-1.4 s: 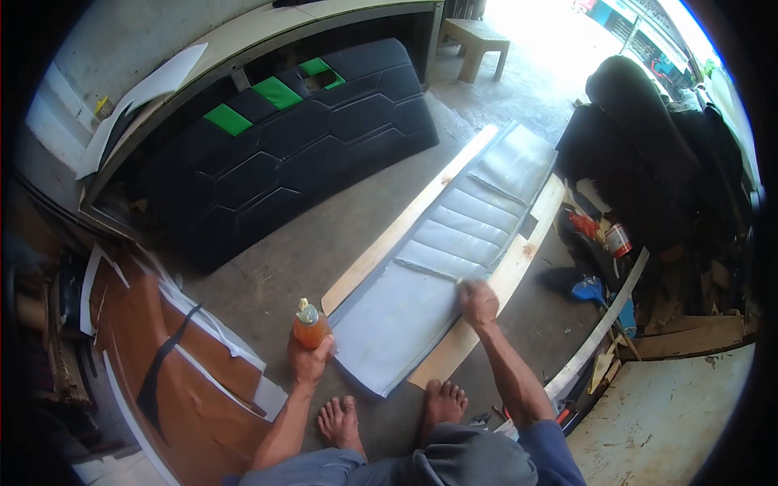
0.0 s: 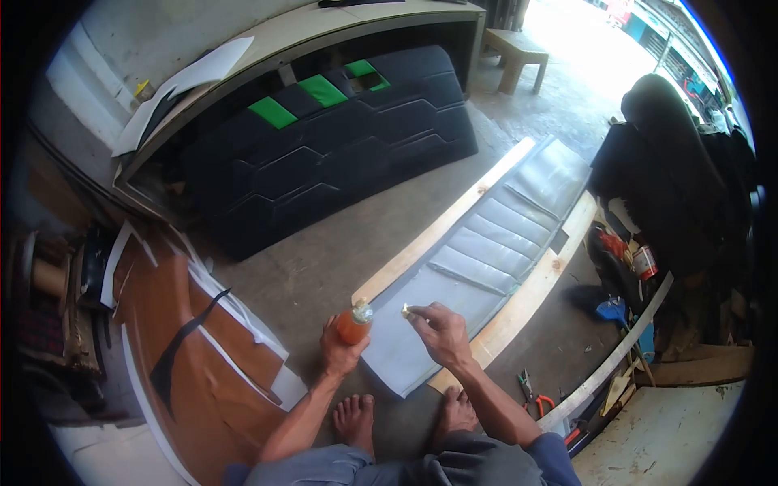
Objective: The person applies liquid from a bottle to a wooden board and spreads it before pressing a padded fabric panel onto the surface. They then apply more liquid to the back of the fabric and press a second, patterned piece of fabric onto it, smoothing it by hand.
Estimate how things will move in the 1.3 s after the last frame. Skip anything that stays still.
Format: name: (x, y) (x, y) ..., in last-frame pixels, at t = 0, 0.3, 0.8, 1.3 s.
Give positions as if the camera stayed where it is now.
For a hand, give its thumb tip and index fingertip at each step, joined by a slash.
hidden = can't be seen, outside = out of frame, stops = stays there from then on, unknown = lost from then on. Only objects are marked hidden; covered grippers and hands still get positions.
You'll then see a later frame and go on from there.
small yellowish sponge applicator: (406, 310) (377, 303) (422, 296) (424, 330)
right hand: (413, 319)/(410, 310) (386, 314)/(383, 302) (429, 304)/(424, 301) (428, 340)/(428, 336)

